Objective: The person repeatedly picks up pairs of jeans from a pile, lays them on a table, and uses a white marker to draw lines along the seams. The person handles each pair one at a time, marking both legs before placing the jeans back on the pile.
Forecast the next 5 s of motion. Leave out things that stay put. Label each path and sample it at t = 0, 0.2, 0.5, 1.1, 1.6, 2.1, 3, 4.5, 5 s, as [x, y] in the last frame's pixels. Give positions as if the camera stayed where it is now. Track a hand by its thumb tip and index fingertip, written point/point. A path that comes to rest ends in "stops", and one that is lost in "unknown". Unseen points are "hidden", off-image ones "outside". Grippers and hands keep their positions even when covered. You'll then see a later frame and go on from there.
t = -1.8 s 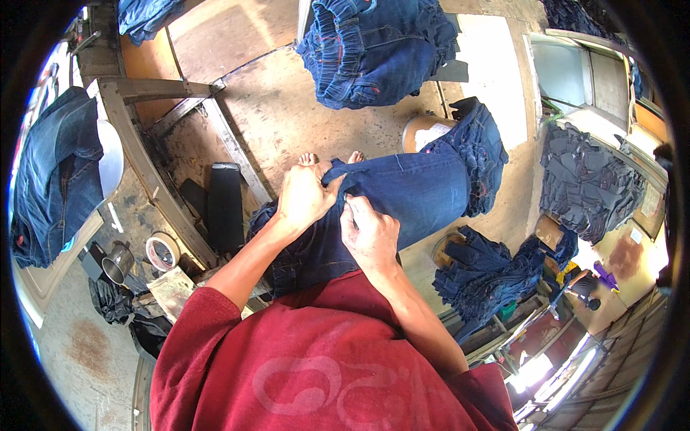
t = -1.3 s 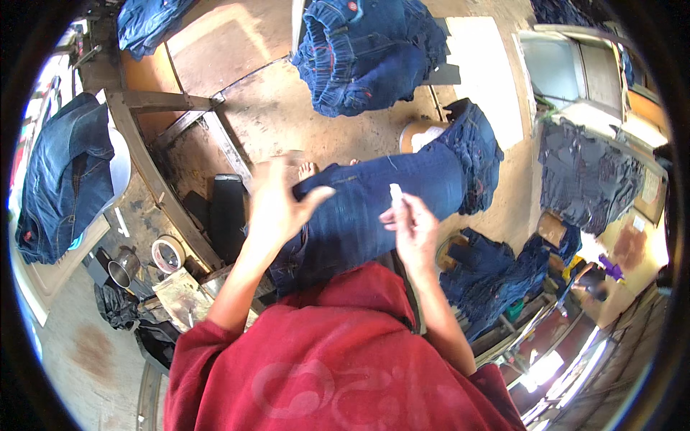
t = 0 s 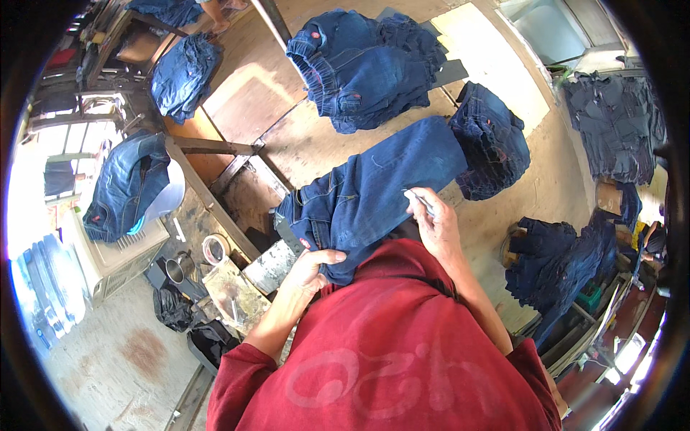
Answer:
blue jeans: [367, 192] [366, 193] [365, 195] [368, 195] [369, 195] [364, 196] [360, 193] [387, 179] [405, 164]
white marker: [420, 199] [420, 199] [419, 203] [369, 250] [372, 245] [348, 245] [358, 230] [436, 137] [463, 138]
left hand: [340, 255]/[347, 229] [338, 258]/[343, 230] [339, 260]/[345, 231] [339, 262]/[346, 239] [338, 261]/[346, 237] [337, 257]/[336, 235] [337, 256]/[339, 229] [381, 180]/[367, 182] [424, 185]/[410, 176]
right hand: [413, 199]/[409, 192] [411, 201]/[407, 193] [410, 202]/[407, 195] [372, 252]/[380, 252] [373, 244]/[381, 244] [354, 241]/[361, 241] [363, 234]/[358, 225] [434, 139]/[432, 146] [469, 126]/[458, 138]

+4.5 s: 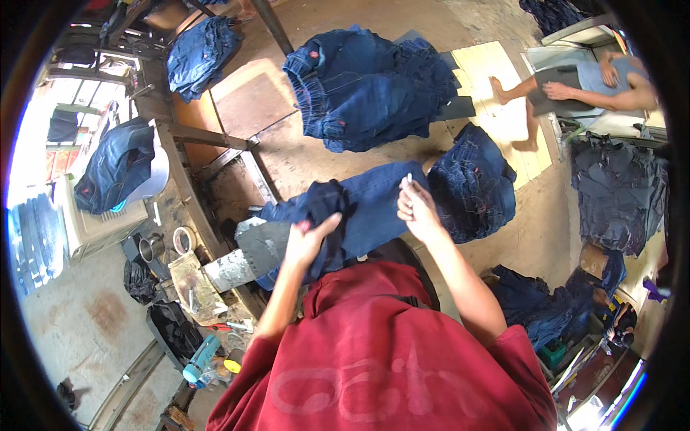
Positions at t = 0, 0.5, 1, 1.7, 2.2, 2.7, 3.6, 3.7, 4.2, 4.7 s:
blue jeans: [347, 213] [370, 201] [377, 205] [374, 202] [384, 200] [383, 198] [385, 199] [386, 199] [382, 203] [370, 198]
white marker: [409, 181] [435, 187] [423, 220] [424, 211] [422, 225] [421, 227] [416, 232] [416, 232] [419, 222] [402, 220]
left hand: [338, 215]/[328, 212] [381, 227]/[372, 215] [361, 219]/[364, 215] [361, 216]/[363, 209] [390, 224]/[395, 224] [388, 226]/[393, 228] [387, 220]/[389, 221] [388, 223]/[391, 224] [375, 244]/[384, 228] [370, 243]/[378, 240]
right hand: [405, 182]/[402, 189] [446, 176]/[430, 187] [403, 215]/[408, 232] [413, 207]/[413, 218] [410, 219]/[416, 232] [409, 222]/[414, 231] [405, 229]/[410, 232] [407, 228]/[411, 232] [418, 230]/[426, 226] [398, 229]/[406, 231]

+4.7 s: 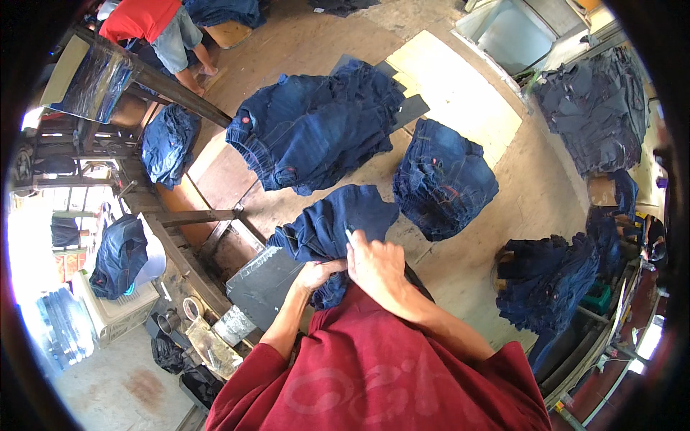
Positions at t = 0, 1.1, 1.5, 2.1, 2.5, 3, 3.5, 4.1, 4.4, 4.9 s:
blue jeans: [329, 226] [332, 231] [338, 228] [328, 223] [323, 250] [313, 262] [315, 259] [316, 257] [317, 253] [312, 251]
white marker: [350, 236] [417, 204] [418, 165] [361, 250] [420, 214] [423, 201] [422, 220] [422, 198] [422, 188] [305, 254]
left hand: [342, 266]/[350, 262] [320, 263]/[322, 255] [319, 300]/[311, 300] [281, 244]/[286, 224] [308, 311]/[302, 291] [265, 316]/[251, 312] [303, 212]/[311, 219] [308, 209]/[309, 213] [302, 192]/[299, 200] [306, 192]/[302, 192]
right hand: [350, 245]/[359, 245] [413, 202]/[416, 215] [394, 168]/[407, 171] [349, 267]/[353, 241] [397, 211]/[400, 216] [416, 186]/[413, 188] [406, 212]/[404, 211] [397, 201]/[395, 203] [405, 188]/[410, 190] [311, 260]/[305, 251]

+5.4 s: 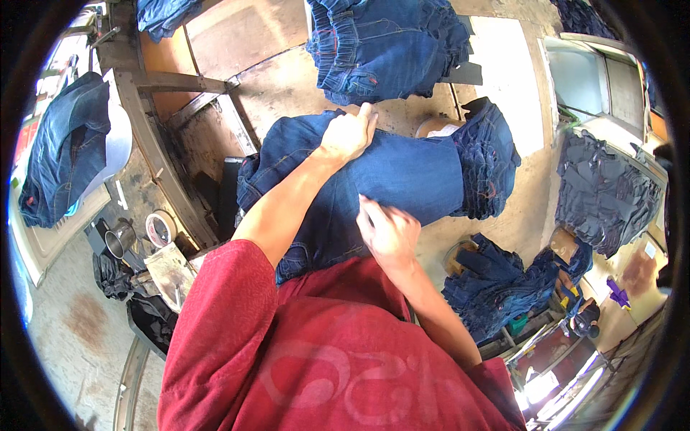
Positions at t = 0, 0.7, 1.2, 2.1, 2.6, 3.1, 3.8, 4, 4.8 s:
white marker: [362, 200] [366, 205] [369, 207] [376, 215] [377, 214] [378, 217] [368, 205] [373, 214] [375, 211]
right hand: [364, 211]/[363, 203] [369, 216]/[367, 211] [371, 215]/[368, 207] [374, 221]/[374, 214] [377, 221]/[376, 217] [380, 223]/[377, 216] [372, 216]/[368, 210] [373, 218]/[371, 213] [377, 218]/[376, 218]

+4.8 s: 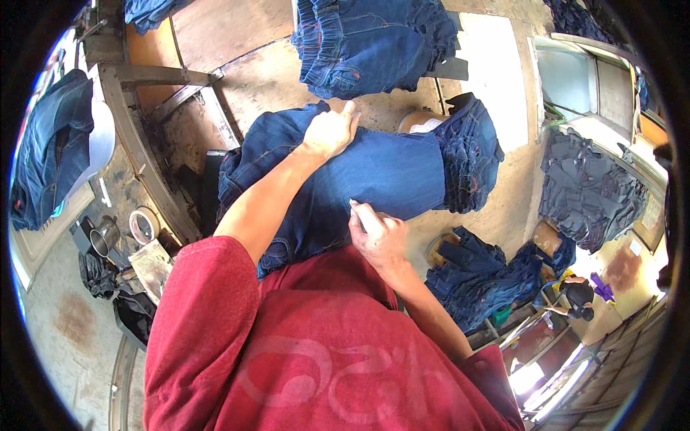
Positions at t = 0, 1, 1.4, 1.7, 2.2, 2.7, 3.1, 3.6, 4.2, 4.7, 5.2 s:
blue jeans: [339, 183] [318, 185] [314, 176] [318, 173] [332, 181] [331, 187] [333, 184] [331, 184] [332, 183] [331, 176] [329, 176]
white marker: [355, 206] [352, 201] [351, 199] [363, 191] [382, 221] [390, 233] [393, 236] [393, 238] [400, 249] [393, 234] [386, 235]
left hand: [357, 116]/[350, 109] [292, 249]/[265, 226] [307, 219]/[305, 209] [318, 228]/[316, 211] [345, 241]/[343, 223] [340, 258]/[343, 243] [346, 255]/[343, 240] [348, 253]/[347, 242] [344, 274]/[342, 237] [340, 270]/[342, 241] [338, 269]/[335, 234]
right hand: [357, 213]/[356, 212] [348, 200]/[366, 181] [348, 200]/[355, 199] [362, 190]/[368, 187] [365, 220]/[376, 232] [371, 228]/[379, 238] [376, 231]/[386, 241] [376, 235]/[387, 244] [400, 254]/[401, 246] [395, 238]/[407, 244] [389, 239]/[399, 239]

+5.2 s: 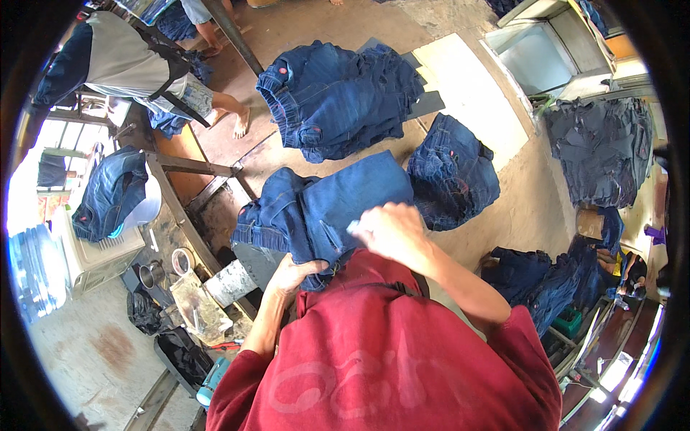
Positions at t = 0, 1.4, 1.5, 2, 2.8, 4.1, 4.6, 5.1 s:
blue jeans: [321, 210] [389, 64] [340, 94] stops
blue jeans: [454, 172] [454, 172] [454, 172] [454, 172] [422, 172] [321, 215] [354, 201] [349, 211]
white marker: [357, 228] [541, 88] [509, 114] [460, 181] [465, 181] hidden [487, 161] [436, 149]
left hand: [326, 268]/[323, 244] [315, 52]/[312, 52] [249, 105]/[247, 104] [300, 204]/[291, 197] [451, 148]/[455, 155] [252, 231]/[260, 227] [408, 208]/[406, 174] [407, 211]/[404, 186]
right hand: [358, 229]/[372, 231] [533, 79]/[526, 84] [499, 111]/[492, 117] [452, 189]/[464, 182] [449, 182]/[459, 180] [434, 171]/[415, 179] [470, 144]/[473, 143] [389, 156]/[415, 171]

